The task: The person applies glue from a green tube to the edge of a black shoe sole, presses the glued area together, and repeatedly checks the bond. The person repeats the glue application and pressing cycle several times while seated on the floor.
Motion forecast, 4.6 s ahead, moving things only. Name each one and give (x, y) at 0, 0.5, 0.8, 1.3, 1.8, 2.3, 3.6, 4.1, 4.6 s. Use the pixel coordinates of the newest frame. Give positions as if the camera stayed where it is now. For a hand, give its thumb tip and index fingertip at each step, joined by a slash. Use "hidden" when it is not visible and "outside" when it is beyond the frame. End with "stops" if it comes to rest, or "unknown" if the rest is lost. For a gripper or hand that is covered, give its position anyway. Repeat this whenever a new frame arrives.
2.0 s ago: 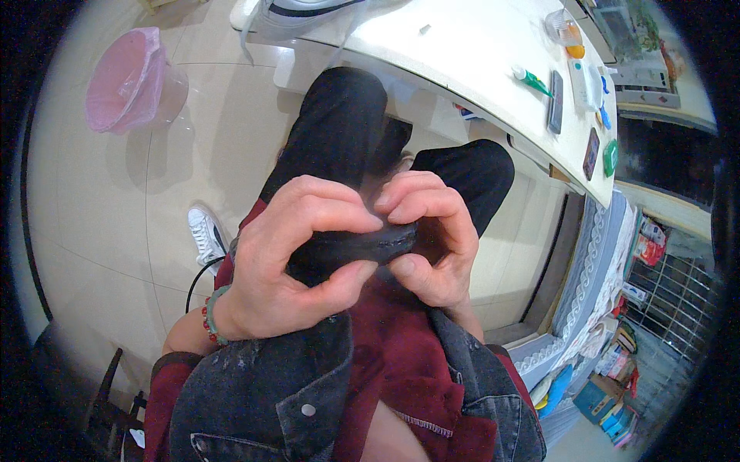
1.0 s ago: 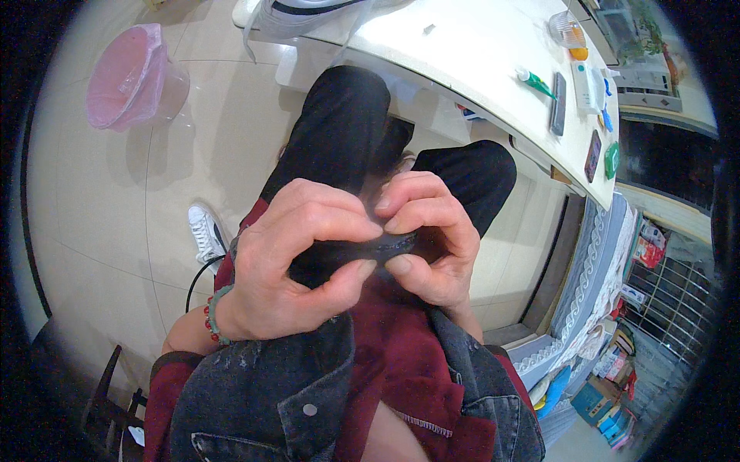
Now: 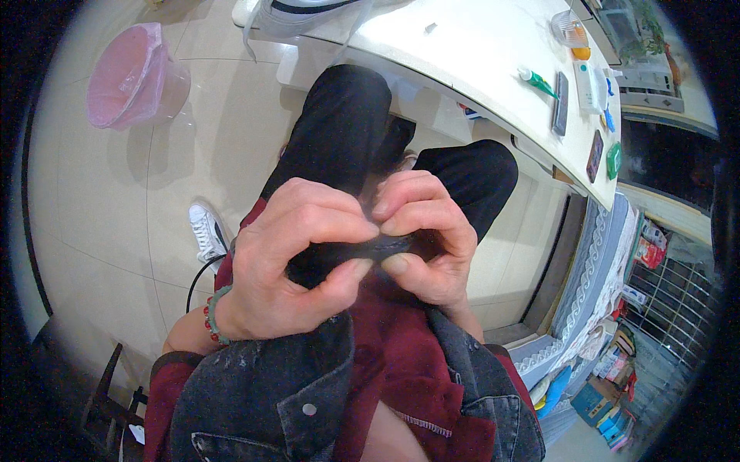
black leather ankle boot: (351, 252) (351, 250) (350, 248) (350, 242) (346, 241) (339, 234) (324, 229) (271, 226) (253, 252)
left hand: (352, 257)/(364, 233) (351, 258)/(362, 231) (347, 255)/(359, 227) (350, 251)/(360, 220) (351, 252)/(358, 220) (342, 243)/(348, 209) (290, 243)/(289, 215) (277, 241)/(270, 209) (266, 261)/(251, 236)
right hand: (372, 265)/(386, 230) (371, 261)/(386, 228) (371, 258)/(383, 224) (371, 254)/(384, 216) (370, 254)/(384, 217) (362, 246)/(373, 208) (321, 237)/(327, 210) (297, 240)/(300, 205) (279, 266)/(277, 230)

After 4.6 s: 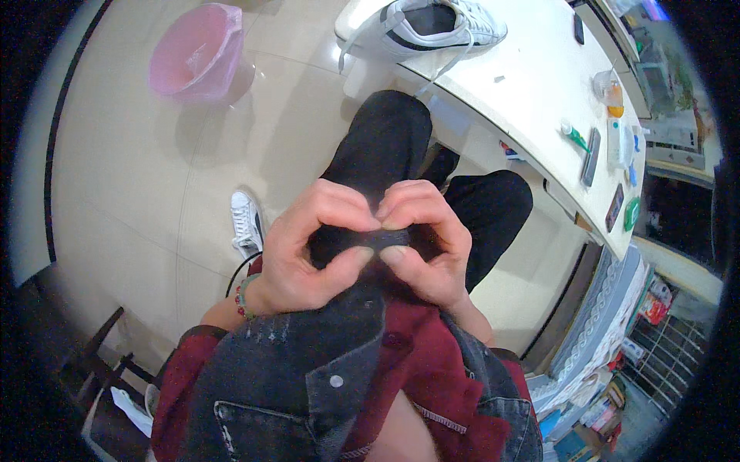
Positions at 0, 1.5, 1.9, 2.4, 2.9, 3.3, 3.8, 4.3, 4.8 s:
left hand: (363, 250)/(365, 226) (367, 243)/(371, 217) (367, 246)/(370, 219) (367, 245)/(371, 218) (362, 248)/(365, 222) (364, 251)/(365, 228) (377, 250)/(381, 226) (380, 248)/(385, 223) (374, 246)/(381, 223)
right hand: (375, 256)/(387, 225) (383, 245)/(395, 217) (381, 246)/(394, 220) (382, 246)/(394, 218) (378, 251)/(390, 221) (377, 255)/(389, 225) (388, 252)/(401, 223) stops

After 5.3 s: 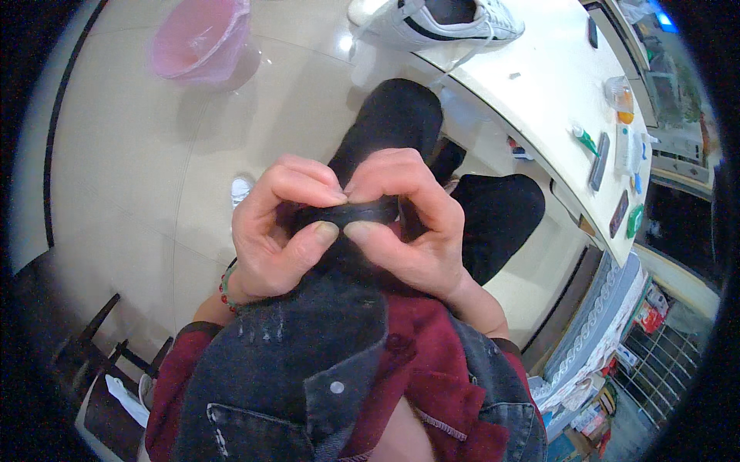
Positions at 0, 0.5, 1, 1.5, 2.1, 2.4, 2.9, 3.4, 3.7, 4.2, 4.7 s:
black leather ankle boot: (346, 217) (331, 211) (340, 215) (343, 216) (348, 218) (351, 217) (353, 225) (361, 227) (369, 229) (406, 229) (416, 230)
left hand: (332, 231)/(334, 200) (312, 225)/(310, 192) (328, 231)/(327, 199) (337, 233)/(336, 198) (355, 229)/(349, 200) (357, 229)/(353, 199) (358, 235)/(357, 209) (362, 237)/(368, 209) (373, 239)/(378, 213) (406, 241)/(418, 215) (416, 241)/(430, 217)
right hand: (355, 228)/(362, 198) (339, 219)/(342, 190) (343, 229)/(357, 190) (360, 230)/(367, 196) (364, 228)/(376, 198) (367, 229)/(378, 197) (373, 238)/(384, 201) (382, 240)/(394, 206) (388, 241)/(403, 211) (419, 243)/(440, 215) (430, 243)/(450, 217)

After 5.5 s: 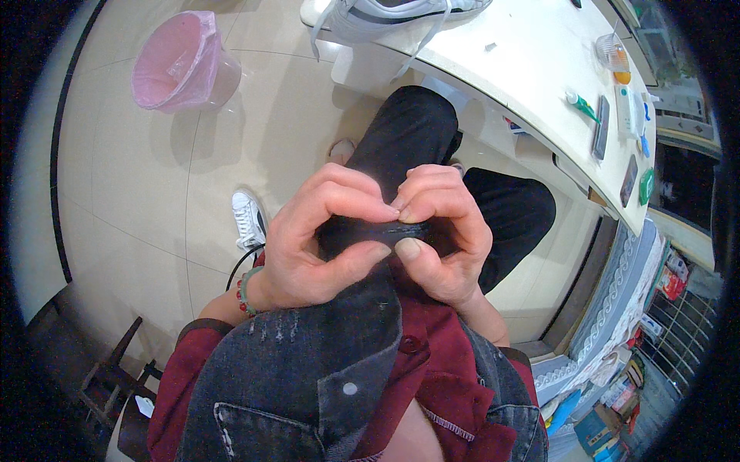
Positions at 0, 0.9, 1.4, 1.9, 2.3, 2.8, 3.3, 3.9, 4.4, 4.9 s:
black leather ankle boot: (370, 233) (370, 234) (372, 232) (370, 231) (367, 231) (378, 223) (380, 221) (330, 217) (347, 222) (356, 225)
left hand: (378, 247)/(382, 213) (375, 243)/(381, 218) (376, 241)/(383, 216) (373, 244)/(386, 210) (371, 238)/(385, 210) (359, 234)/(370, 200) (357, 231)/(363, 198) (311, 231)/(310, 199) (324, 230)/(331, 200) (338, 231)/(347, 202)
right hand: (390, 245)/(405, 215) (388, 244)/(405, 212) (388, 243)/(405, 206) (385, 246)/(408, 205) (386, 247)/(412, 195) (489, 187)/(494, 170) (399, 180)/(402, 189) (367, 166)/(370, 186) (354, 221)/(355, 226) (361, 216)/(361, 226)

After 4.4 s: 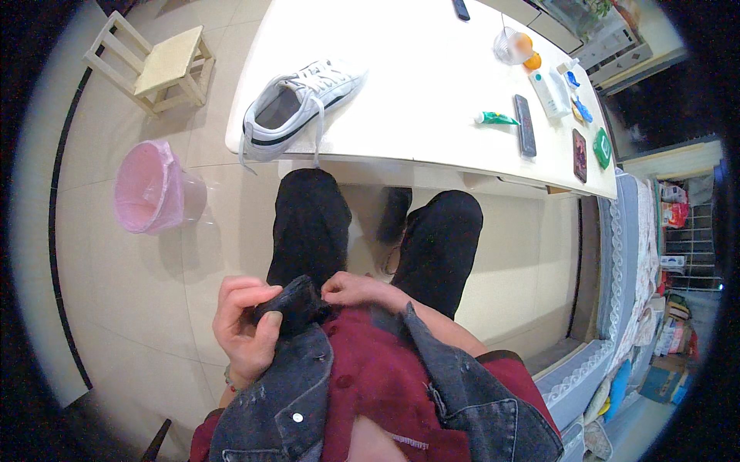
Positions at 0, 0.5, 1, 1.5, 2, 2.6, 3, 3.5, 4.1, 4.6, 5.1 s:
black leather ankle boot: (289, 305) (295, 306) (292, 306) (299, 299) (296, 297) (329, 297) (354, 287) (343, 282) (283, 309) (273, 312) (261, 297)
left hand: (276, 314)/(272, 292) (286, 313)/(282, 292) (290, 317)/(284, 292) (298, 311)/(293, 285) (293, 310)/(289, 284) (338, 306)/(342, 279) (362, 292)/(367, 266) (349, 292)/(354, 263) (265, 334)/(259, 308) (236, 327)/(234, 308) (214, 307)/(212, 286)
right hand: (326, 299)/(329, 303) (329, 294)/(333, 302) (325, 295)/(332, 304) (325, 295)/(334, 303) (322, 296)/(332, 305) (325, 300)/(329, 298) (329, 304)/(325, 302) (339, 269)/(336, 273) (286, 334)/(265, 286) (294, 278)/(261, 259) (307, 224)/(303, 234)

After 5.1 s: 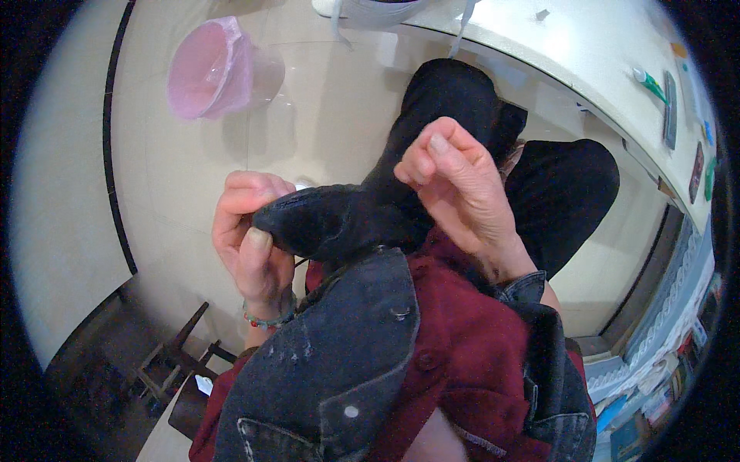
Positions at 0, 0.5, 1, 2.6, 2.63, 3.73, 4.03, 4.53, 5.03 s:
black leather ankle boot: (341, 224) (329, 222) (309, 212) (265, 193) (262, 198) (281, 221) (283, 215) stops
left hand: (266, 232)/(267, 201) (253, 232)/(263, 198) (231, 214)/(245, 193) (187, 205)/(200, 169) (184, 208)/(196, 173) (213, 234)/(222, 208) (215, 230)/(223, 204) stops
right hand: (437, 128)/(425, 141) (427, 149)/(433, 200) (402, 155)/(410, 178) (285, 197)/(287, 148) (283, 202)/(284, 152) (286, 220)/(285, 183) (287, 212)/(284, 180) (279, 218)/(277, 177) (281, 213)/(281, 179)

